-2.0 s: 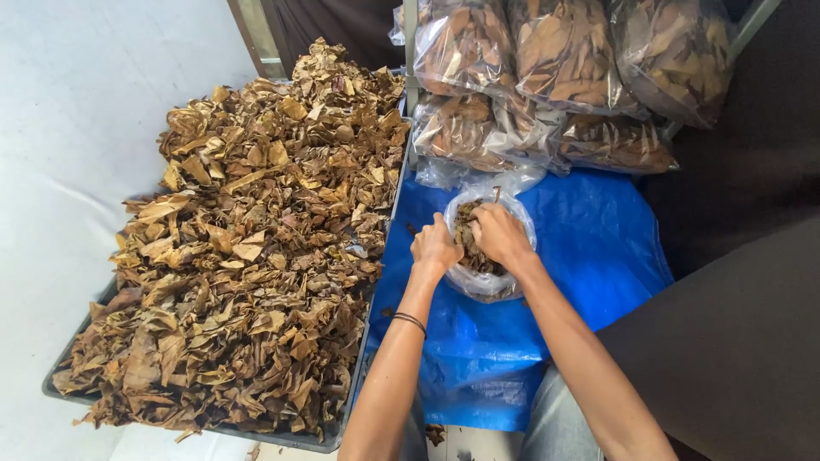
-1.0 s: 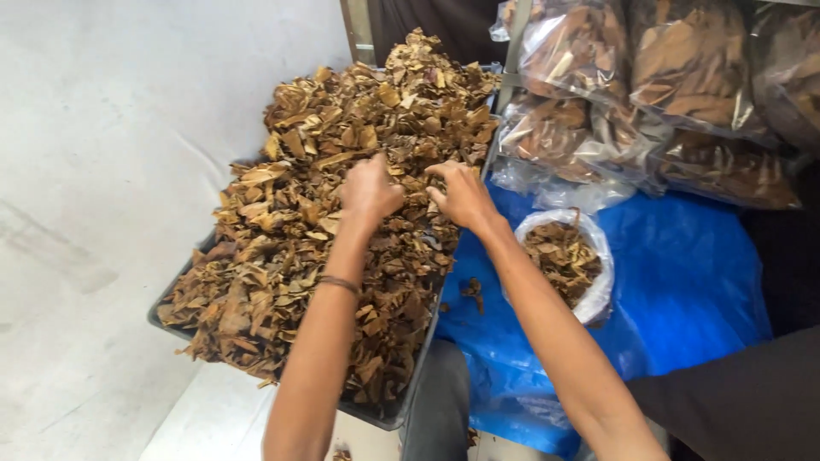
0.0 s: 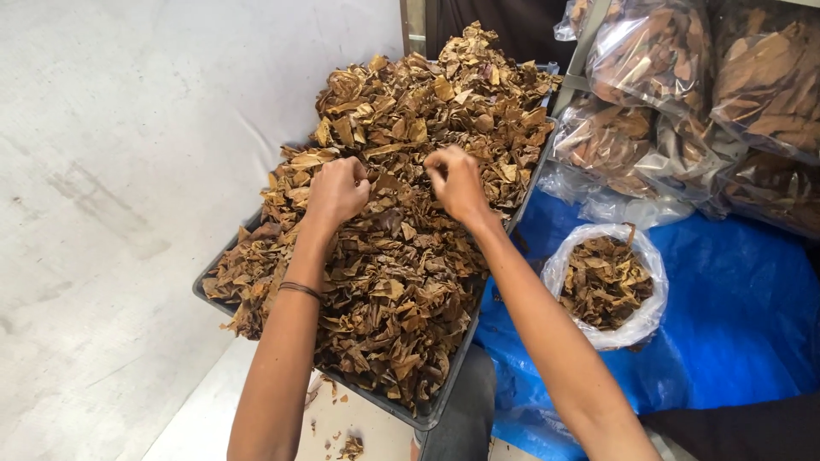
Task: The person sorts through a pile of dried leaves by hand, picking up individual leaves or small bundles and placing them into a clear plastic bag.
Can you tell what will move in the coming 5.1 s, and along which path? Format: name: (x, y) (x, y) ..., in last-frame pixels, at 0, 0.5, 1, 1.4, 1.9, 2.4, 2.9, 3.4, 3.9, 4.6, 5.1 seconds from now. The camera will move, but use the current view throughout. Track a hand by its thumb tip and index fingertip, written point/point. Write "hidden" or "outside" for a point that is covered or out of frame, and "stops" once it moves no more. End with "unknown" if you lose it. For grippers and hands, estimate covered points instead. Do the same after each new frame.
handful of dried brown leaves: hidden hidden hidden (356, 196) (353, 199) (335, 207) (344, 187) (421, 160) (581, 178) (640, 250) (629, 269)
left hand: (367, 187)/(366, 186) (347, 177)/(344, 173) (325, 169)/(337, 162) (340, 200)/(352, 188) (339, 196)/(345, 182) (329, 226)/(329, 217) (321, 202)/(328, 191) (406, 175)/(404, 162) (579, 198)/(567, 193) (632, 268)/(616, 261) (617, 277)/(616, 257)
right hand: (432, 173)/(424, 165) (428, 198)/(421, 191) (390, 203)/(369, 192) (397, 234)/(372, 220) (382, 202)/(371, 193) (351, 207)/(340, 197) (366, 183)/(357, 168) (436, 160)/(434, 139) (592, 182)/(598, 161) (642, 252)/(644, 235) (630, 284)/(629, 256)

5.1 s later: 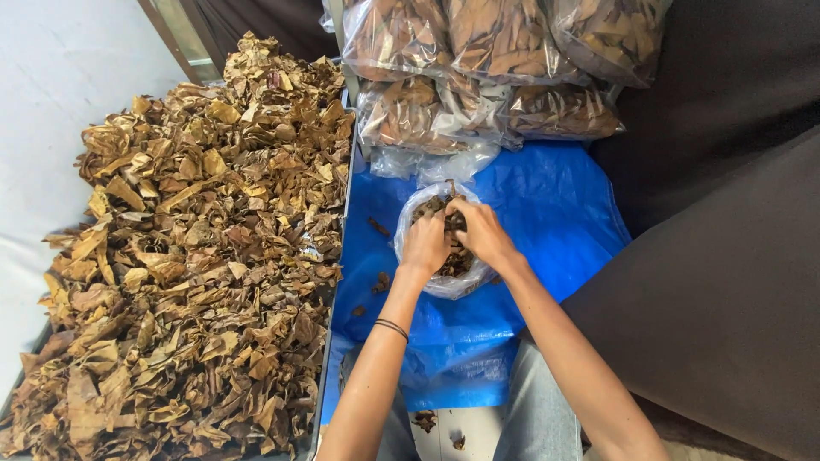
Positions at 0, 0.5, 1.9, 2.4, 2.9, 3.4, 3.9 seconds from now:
left hand: (445, 232)/(441, 215) (446, 240)/(440, 230) (478, 251)/(481, 227) (483, 255)/(488, 243) (487, 247)/(487, 237) (489, 242)/(489, 235) (493, 234)/(479, 212)
right hand: (457, 234)/(447, 211) (471, 229)/(458, 227) (490, 219)/(484, 210) (488, 217)/(479, 210) (496, 216)/(486, 209) (500, 215)/(492, 206) (502, 214)/(494, 205)

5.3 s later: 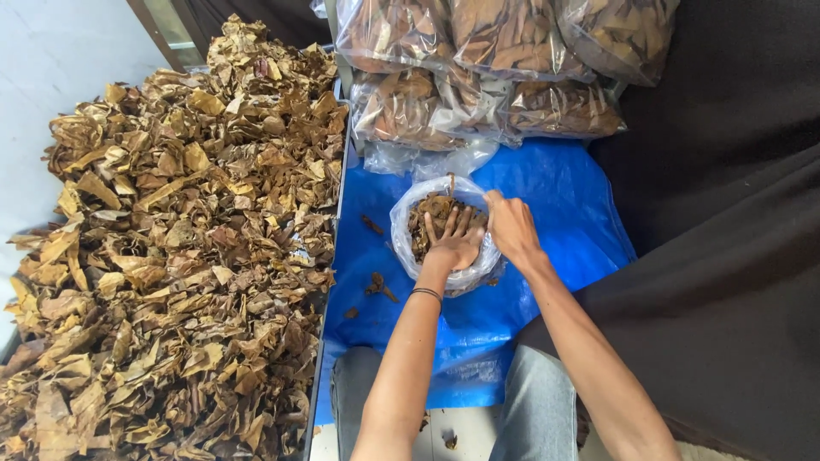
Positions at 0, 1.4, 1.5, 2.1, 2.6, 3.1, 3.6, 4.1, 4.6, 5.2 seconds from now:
open clear plastic bag of leaves: (447, 236) (445, 250) stops
bundle of dried leaves with stems: hidden hidden hidden hidden hidden hidden (203, 279) (210, 255) (200, 234) (156, 302)
left hand: (481, 234)/(478, 222) (457, 221)/(462, 215) (448, 218)/(456, 213) (327, 200)/(337, 193) (211, 255)/(221, 244) (175, 296)/(189, 282) (168, 373)/(167, 327) (132, 354)/(152, 318) (106, 333)/(123, 304) (129, 326)/(126, 307)
right hand: (486, 199)/(487, 210) (466, 206)/(471, 185) (460, 202)/(469, 182) (365, 191)/(367, 180) (245, 313)/(239, 299) (233, 349)/(230, 332) (201, 298)/(181, 284) (194, 272)/(184, 269) (190, 239)/(175, 228) (178, 297)/(171, 295)

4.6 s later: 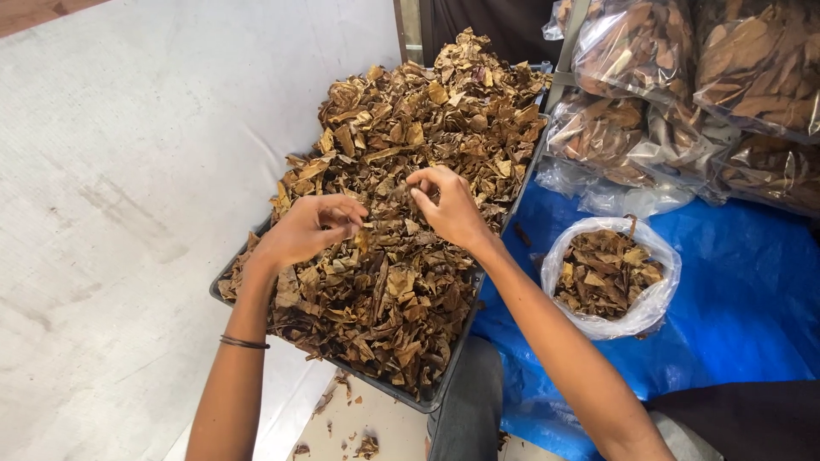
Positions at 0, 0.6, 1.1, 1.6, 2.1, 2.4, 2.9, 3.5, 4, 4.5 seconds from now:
bundle of dried leaves with stems: (423, 192) (378, 231) (388, 234) (408, 217) (425, 200) (429, 197) (425, 187) (555, 187) (635, 223) (620, 257)
left hand: (355, 238)/(369, 223) (359, 241)/(362, 227) (369, 274)/(376, 243) (375, 267)/(372, 253) (373, 270)/(384, 241) (371, 251)/(380, 236) (414, 202)/(419, 184) (543, 193)/(549, 176) (623, 232)/(626, 213) (613, 270)/(614, 255)
right hand: (415, 194)/(408, 182) (391, 234)/(385, 230) (411, 244)/(399, 234) (412, 222)/(404, 213) (434, 201)/(425, 189) (439, 196)/(431, 185) (448, 189)/(441, 175) (566, 195)/(568, 173) (646, 232)/(648, 214) (638, 261)/(632, 250)

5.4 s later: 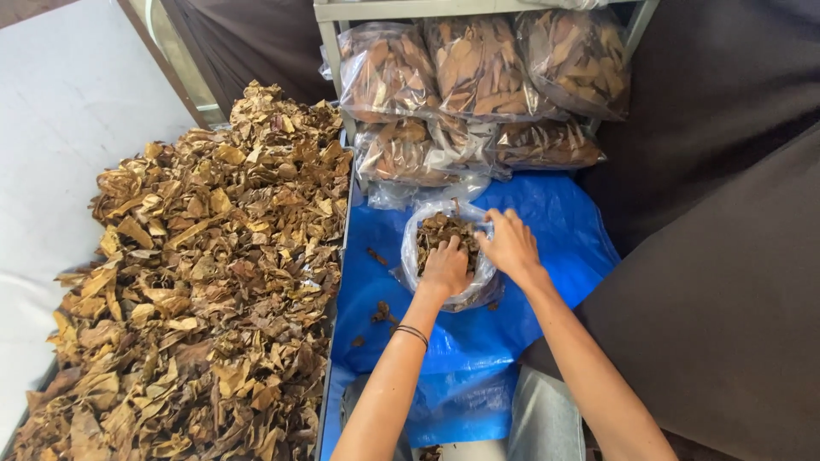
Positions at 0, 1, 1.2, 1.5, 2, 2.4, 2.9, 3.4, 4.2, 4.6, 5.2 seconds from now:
open clear plastic bag of leaves: (450, 254) (456, 251) (456, 252) (455, 251) (454, 262) (451, 268) (449, 271) (456, 269) (445, 273) stops
left hand: (473, 275)/(462, 258) (485, 264)/(473, 260) (475, 256)/(468, 258) (478, 259)/(478, 256) (468, 237)/(470, 232) (446, 240)/(443, 210) (436, 230)/(436, 228) (435, 225)/(455, 206) (435, 221)/(435, 216) (432, 225)/(433, 212) (274, 243)/(274, 229)
right hand: (478, 235)/(484, 224) (499, 247)/(494, 232) (498, 249)/(493, 233) (498, 247)/(498, 232) (490, 250)/(498, 234) (479, 250)/(484, 234) (448, 279)/(448, 270) (452, 269)/(453, 258) (460, 249)/(450, 247) (457, 247)/(450, 244) (305, 265)/(296, 261)

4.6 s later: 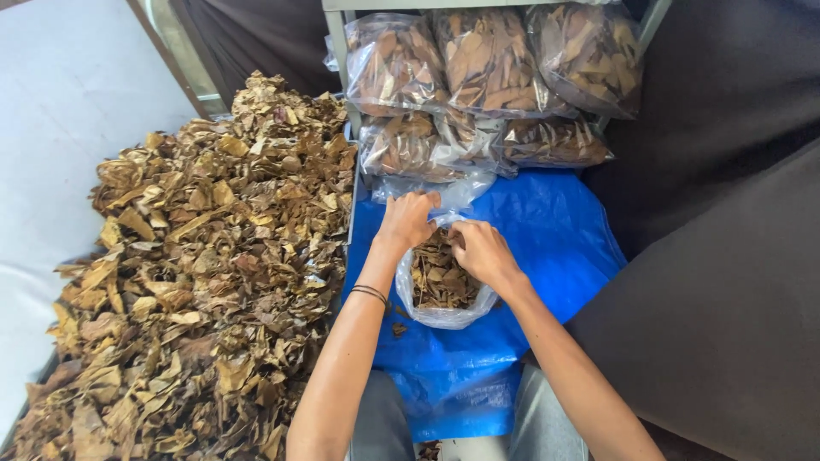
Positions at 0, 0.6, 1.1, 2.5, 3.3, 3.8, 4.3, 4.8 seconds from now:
small bunch of dried leaf pieces: hidden hidden hidden (60, 386) (120, 285) (207, 262) (229, 255) (245, 252)
left hand: (433, 221)/(433, 208) (274, 236)/(274, 222) (151, 304)/(151, 293) (47, 382)/(27, 366) (101, 263)/(83, 260) (128, 288)/(114, 279) (197, 292)/(195, 278) (236, 271)/(233, 264)
right hand: (457, 243)/(450, 240) (305, 259)/(296, 254) (210, 309)/(198, 307) (95, 365)/(85, 358) (114, 281)/(132, 273) (200, 274)/(198, 254) (241, 260)/(229, 244) (256, 258)/(248, 243)

